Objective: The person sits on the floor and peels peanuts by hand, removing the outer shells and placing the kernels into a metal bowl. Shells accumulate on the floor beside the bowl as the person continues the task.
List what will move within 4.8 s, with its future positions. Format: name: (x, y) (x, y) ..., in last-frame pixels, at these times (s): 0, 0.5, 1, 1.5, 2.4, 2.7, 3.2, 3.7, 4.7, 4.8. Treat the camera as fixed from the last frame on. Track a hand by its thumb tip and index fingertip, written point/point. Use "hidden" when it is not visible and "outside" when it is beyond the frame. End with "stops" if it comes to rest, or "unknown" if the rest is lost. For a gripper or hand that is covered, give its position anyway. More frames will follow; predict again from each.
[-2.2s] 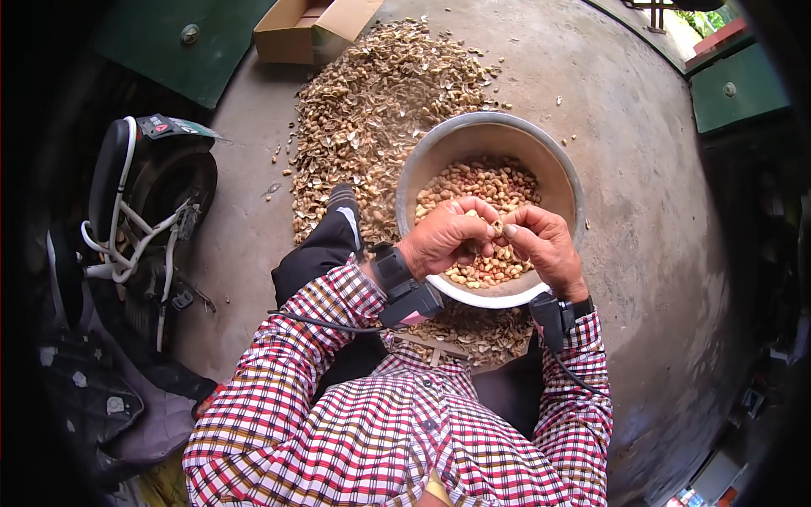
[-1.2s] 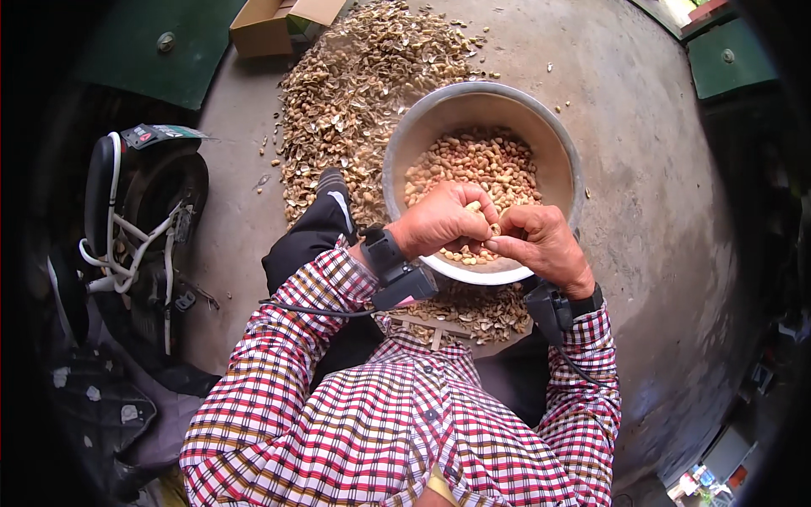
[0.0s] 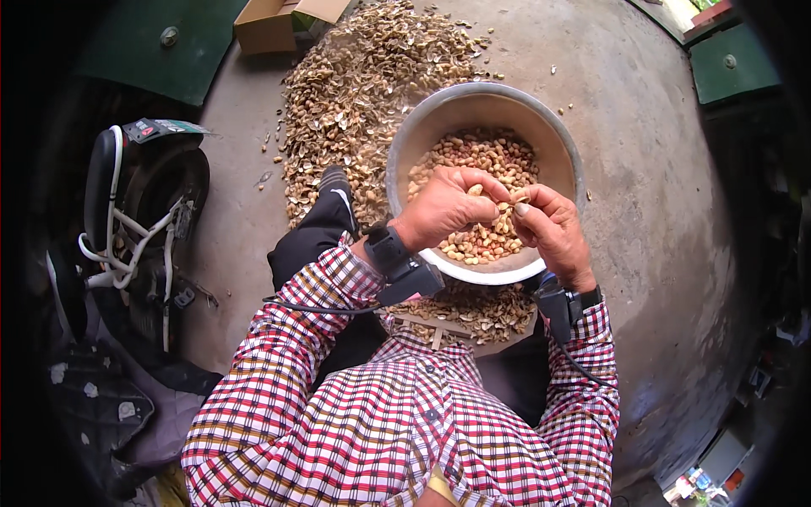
handful of unshelled peanuts: (474, 191) (464, 191) (445, 169) (422, 136) (405, 153) (397, 159) (396, 163) hidden hidden hidden
left hand: (494, 214)/(509, 201) (485, 208)/(497, 201) (472, 186)/(479, 175) (448, 144)/(456, 135) (430, 157)/(436, 150) (424, 163)/(429, 156) (424, 166)/(429, 159) (493, 191)/(495, 189) (511, 207)/(511, 213) (511, 206)/(512, 212)
right hand: (518, 206)/(512, 203) (514, 199)/(508, 199) (523, 188)/(515, 185) (471, 262)/(474, 240) (493, 211)/(512, 206) (496, 192)/(505, 188) (498, 185)/(499, 187) (526, 193)/(521, 191) (528, 201)/(522, 197) (529, 201)/(523, 197)

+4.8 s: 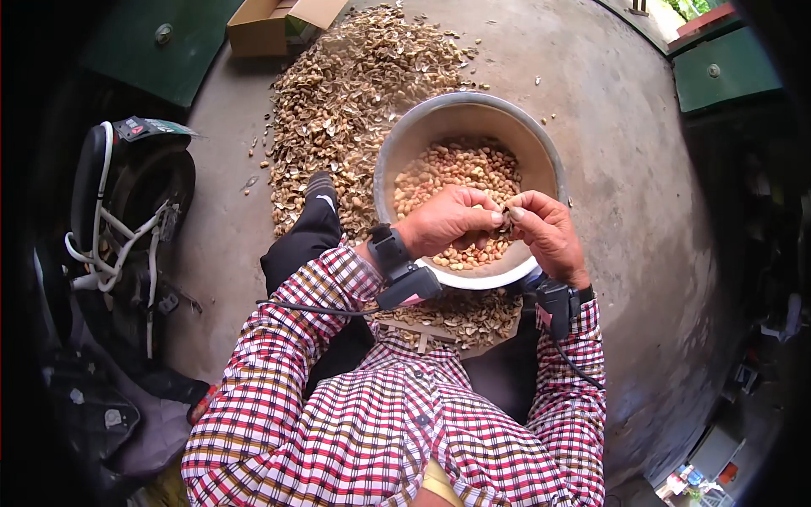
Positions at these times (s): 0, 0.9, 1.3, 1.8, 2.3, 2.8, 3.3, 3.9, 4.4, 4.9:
peanut pod: hidden hidden hidden (471, 204) (482, 207) (504, 199) (499, 215) (496, 224) (509, 211) (526, 210)
left hand: (497, 215)/(498, 221) (478, 197)/(483, 210) (465, 173)/(474, 191) (468, 187)/(477, 196) (483, 191)/(490, 200) (494, 199)/(497, 204) (490, 224)/(499, 217) (490, 230)/(496, 227) (497, 204)/(503, 202) (494, 196)/(495, 192)
right hand: (515, 211)/(509, 206) (511, 213)/(507, 207) (512, 225)/(505, 216) (485, 211)/(486, 204) (492, 214)/(494, 195) (510, 205)/(506, 201) (496, 220)/(501, 229) (500, 221)/(509, 237) (521, 209)/(510, 221) (532, 212)/(536, 213)

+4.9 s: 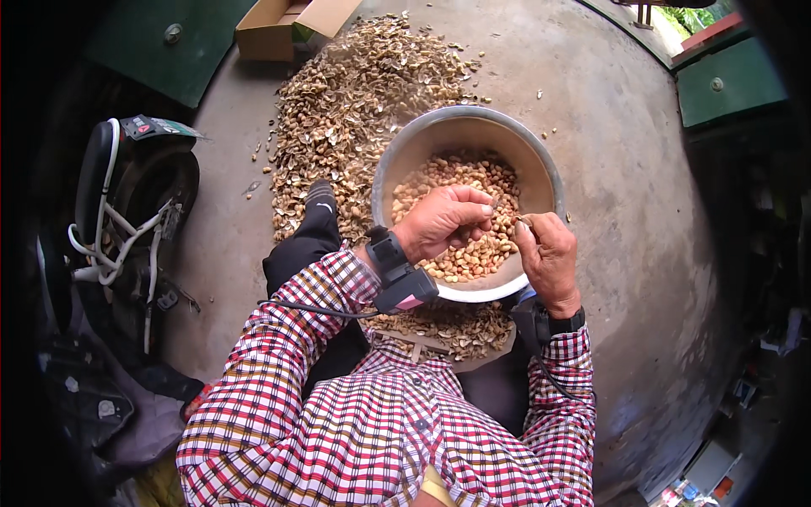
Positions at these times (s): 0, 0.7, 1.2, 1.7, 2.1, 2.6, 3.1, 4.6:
handful of unshelled peanuts: hidden hidden (447, 215) (448, 212) (444, 230) (448, 236) hidden (468, 241)
peanut pod: (520, 222) (503, 223) hidden hidden hidden hidden hidden hidden
peanut pod: hidden hidden hidden hidden (449, 221) (466, 223) (481, 218) (492, 226)
left hand: (488, 208)/(490, 204) (492, 217)/(495, 219) (459, 189)/(466, 194) (453, 185)/(462, 187) (459, 198)/(472, 204) (461, 210)/(469, 214) (475, 227)/(474, 224) (485, 220)/(487, 219)
right hand: (525, 224)/(529, 225) (504, 224)/(499, 214) (487, 244)/(484, 239) (467, 225)/(471, 221) (454, 234)/(459, 222) (474, 224)/(470, 223) (488, 209)/(483, 227) (506, 216)/(499, 229)

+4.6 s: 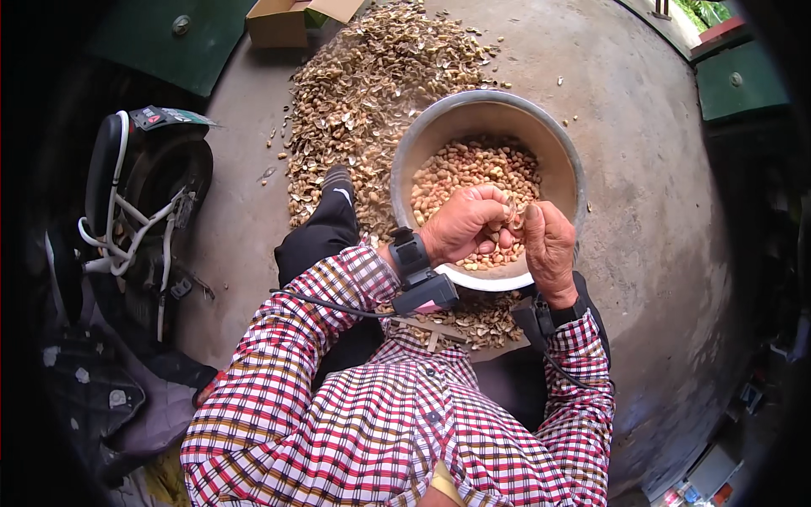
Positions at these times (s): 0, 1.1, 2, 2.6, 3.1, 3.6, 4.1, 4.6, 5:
handful of unshelled peanuts: (490, 232) hidden hidden hidden (415, 279) (424, 246) (436, 202) (453, 144) (454, 143)
left hand: (508, 211)/(510, 210) (513, 210)/(521, 208) (519, 223)/(527, 219) (477, 211)/(475, 211) (433, 253)/(434, 256) (448, 236)/(446, 240) (475, 164)/(480, 177) (458, 101)/(469, 121) (460, 103)/(470, 120)
right hand: (530, 207)/(522, 220) (534, 213)/(538, 218) (523, 216)/(527, 219) (501, 273)/(504, 265) (562, 237)/(552, 241) (552, 229)/(547, 235) (497, 245)/(507, 235) (481, 248)/(488, 238) (511, 249)/(516, 249)

